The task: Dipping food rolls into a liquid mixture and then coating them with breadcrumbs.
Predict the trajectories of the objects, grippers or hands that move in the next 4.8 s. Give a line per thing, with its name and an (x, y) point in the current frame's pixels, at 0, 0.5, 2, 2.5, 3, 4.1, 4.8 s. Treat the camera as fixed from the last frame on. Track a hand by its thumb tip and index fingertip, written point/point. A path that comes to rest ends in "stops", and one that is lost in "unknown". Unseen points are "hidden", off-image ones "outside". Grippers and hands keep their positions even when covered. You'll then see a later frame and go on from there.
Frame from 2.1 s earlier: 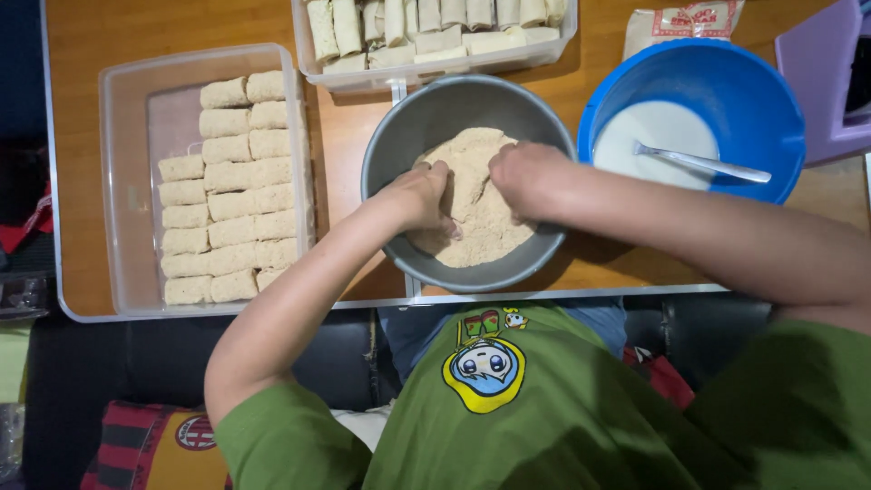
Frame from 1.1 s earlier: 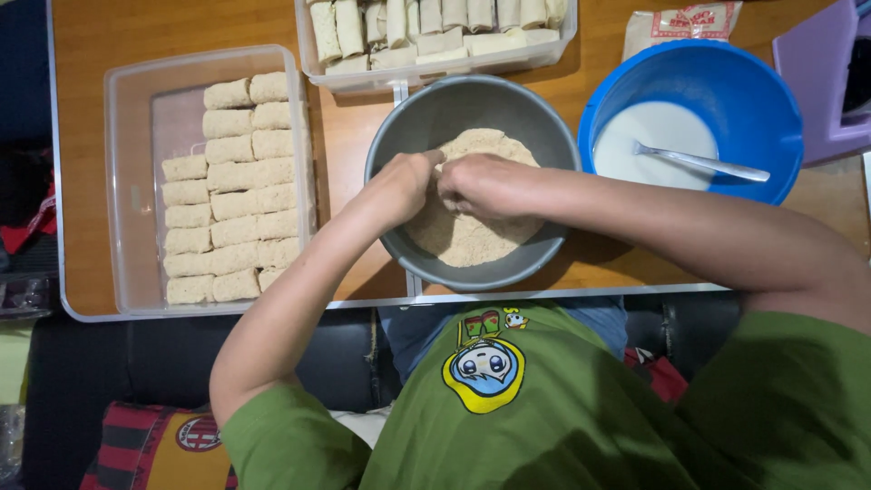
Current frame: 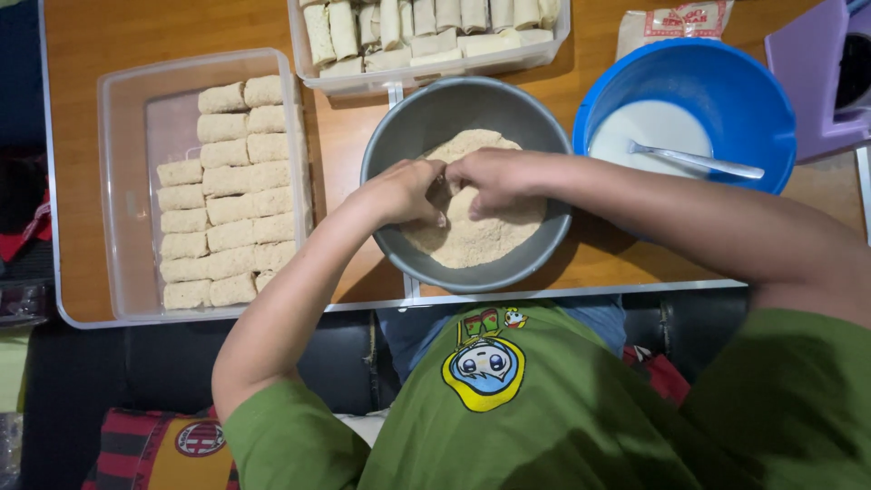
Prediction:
breadcrumb-coated food roll: (456, 197) (460, 178) (461, 171) (457, 159) (458, 162) (458, 170) (466, 177)
left hand: (442, 226)/(440, 187) (445, 207)/(445, 175) (450, 172)/(457, 165) (449, 165)/(454, 145) (446, 162)/(454, 145) (456, 177)/(461, 168) (455, 184)/(448, 166)
right hand: (475, 218)/(454, 192) (502, 217)/(493, 186) (480, 180)/(467, 164) (470, 173)/(452, 143) (481, 191)/(453, 135) (471, 170)/(460, 157) (511, 222)/(490, 211)

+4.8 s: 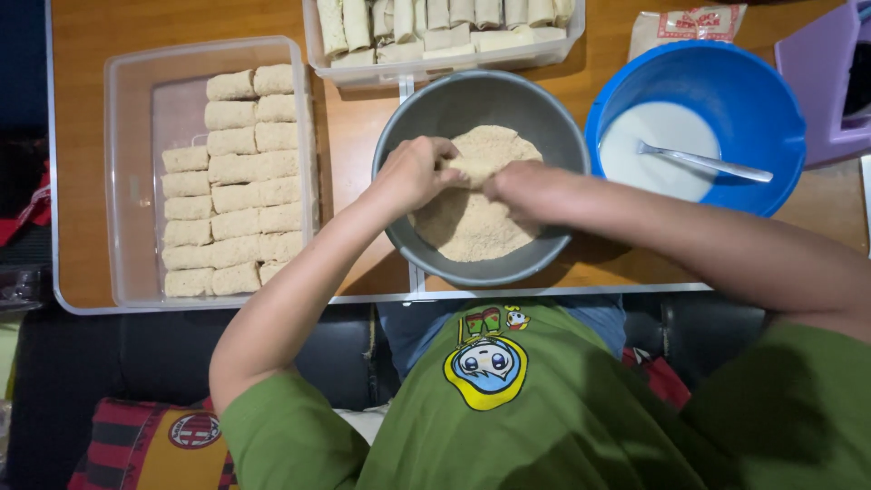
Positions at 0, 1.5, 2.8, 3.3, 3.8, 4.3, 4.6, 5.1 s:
breadcrumb-coated food roll: (472, 170) (453, 172) (451, 163) (455, 158) (476, 196) (476, 166) (473, 162) (471, 180)
left hand: (461, 177)/(454, 159) (443, 162)/(460, 159) (435, 154)/(452, 117) (437, 156)/(457, 121) (462, 217)/(466, 161) (463, 188)/(461, 145) (450, 168)/(460, 148) (448, 190)/(455, 163)
right hand: (516, 217)/(495, 206) (468, 208)/(468, 208) (468, 204)/(465, 198) (474, 193)/(470, 186) (503, 215)/(484, 172) (489, 188)/(481, 146) (487, 159)/(482, 132) (495, 193)/(477, 172)

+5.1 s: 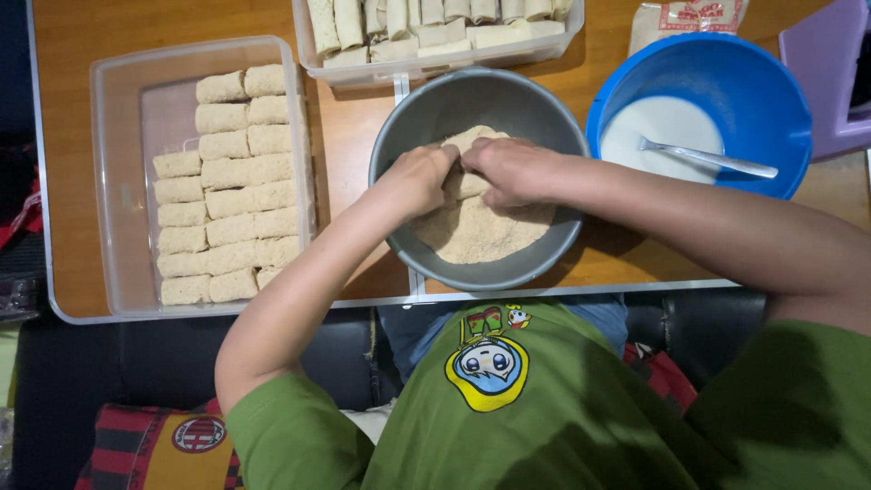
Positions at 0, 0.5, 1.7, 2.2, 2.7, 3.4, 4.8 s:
left hand: (444, 195)/(450, 169) (472, 188)/(467, 169) (450, 160)/(453, 169) (449, 178)/(453, 169) (431, 181)/(449, 170) (441, 189)/(436, 134) (462, 196)/(452, 160)
right hand: (491, 198)/(472, 176) (490, 174)/(479, 169) (472, 162)/(463, 151) (473, 186)/(468, 183) (517, 229)/(502, 228) (496, 169)/(482, 142) (494, 180)/(485, 150)

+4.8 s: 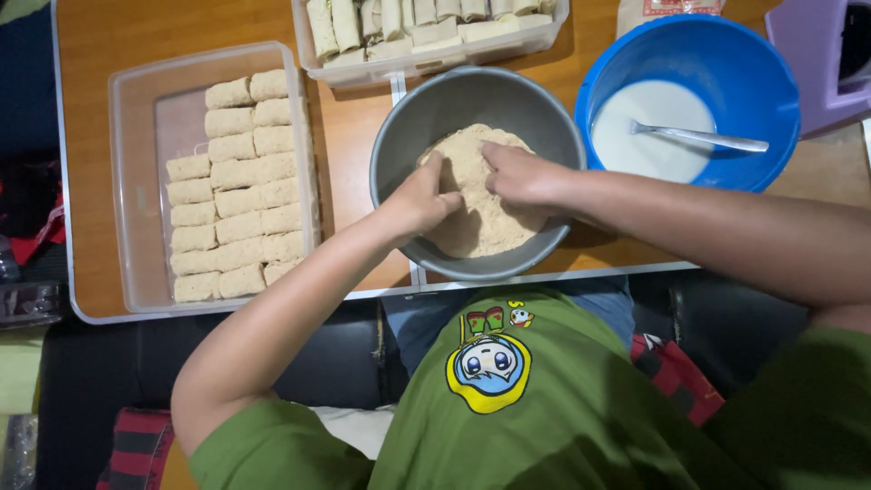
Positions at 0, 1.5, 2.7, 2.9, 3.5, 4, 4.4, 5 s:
breadcrumb-coated food roll: (470, 188) (458, 171) (462, 187) (463, 188) (466, 187) (464, 193) (469, 186) (473, 180)
left hand: (458, 198)/(448, 163) (459, 150)/(436, 140) (442, 161)/(432, 161) (439, 160)/(427, 159) (443, 161)/(432, 154) (444, 160)/(437, 155) (448, 162)/(434, 155) (450, 152)/(465, 165)
right hand: (490, 181)/(480, 152) (440, 155)/(442, 142) (459, 170)/(477, 167) (472, 161)/(488, 155) (503, 187)/(500, 163) (452, 184)/(447, 174) (483, 167)/(485, 158) (458, 152)/(465, 157)

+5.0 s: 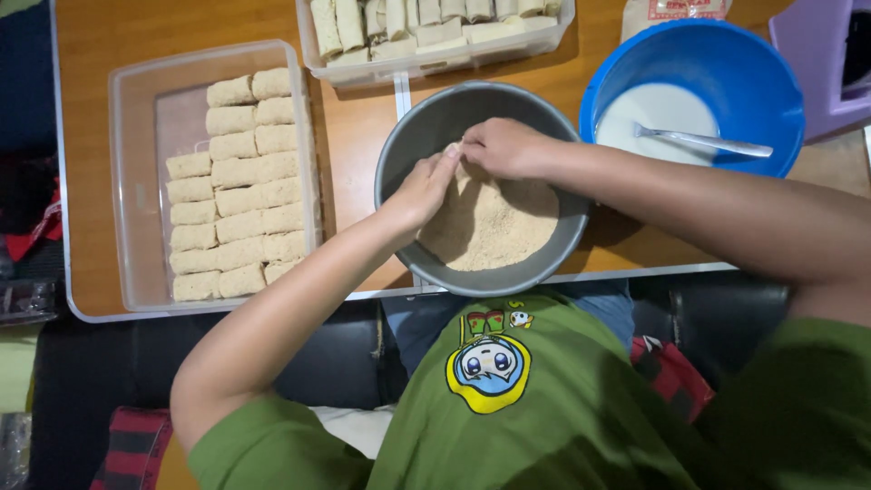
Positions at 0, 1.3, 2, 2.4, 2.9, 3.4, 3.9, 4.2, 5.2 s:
breadcrumb-coated food roll: (475, 177) (475, 192) (474, 193) (479, 204) (473, 196) (476, 197) (510, 175) (521, 191) (480, 183)
left hand: (453, 148)/(468, 162) (450, 162)/(447, 151) (446, 161)/(449, 153) (440, 157)/(445, 145) (444, 162)/(444, 146) (462, 173)/(460, 136) (502, 203)/(474, 144) (519, 203)/(479, 149) (473, 191)/(464, 169)
right hand: (460, 149)/(467, 154) (481, 165)/(471, 151) (483, 188)/(468, 173) (467, 191)/(456, 189) (482, 216)/(485, 188) (489, 221)/(476, 197) (532, 194)/(517, 163) (543, 202)/(523, 176) (526, 178)/(520, 173)

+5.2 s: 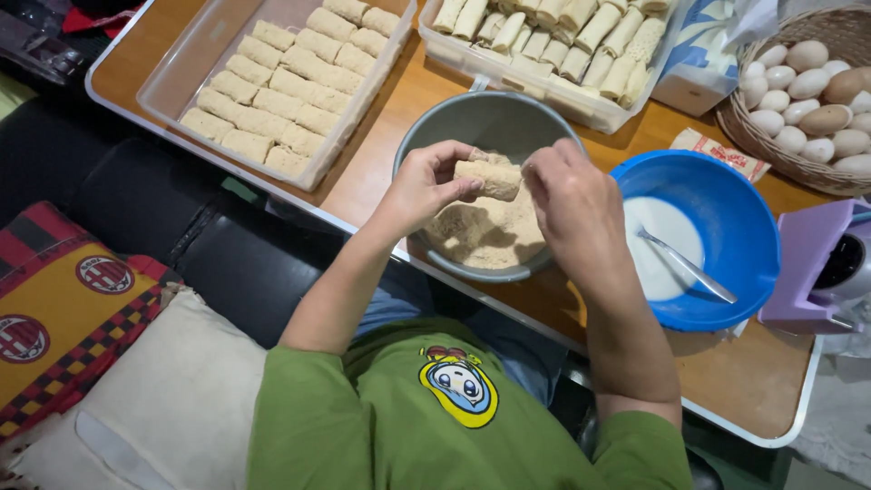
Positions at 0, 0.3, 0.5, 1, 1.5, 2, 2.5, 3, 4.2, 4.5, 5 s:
breadcrumb-coated food roll: (487, 180) (485, 179) (486, 180) (483, 179) (488, 189) (501, 204) (501, 218) (507, 216) (363, 63) (310, 22) (324, 46)
left hand: (478, 182)/(483, 162) (477, 179)/(483, 163) (480, 175)/(487, 160) (486, 185)/(494, 164) (481, 198)/(489, 173) (497, 213)/(505, 180) (492, 223)/(503, 201) (497, 222)/(509, 196) (357, 61)/(355, 47) (308, 22)/(302, 8) (323, 41)/(319, 33)
right hand: (529, 176)/(527, 167) (530, 176)/(520, 162) (501, 206)/(500, 143) (506, 197)/(503, 169) (540, 199)/(534, 187) (508, 222)/(505, 221) (538, 221)/(536, 210) (535, 228)/(532, 205) (541, 243)/(534, 226) (531, 239)/(529, 225) (531, 235)/(528, 219)

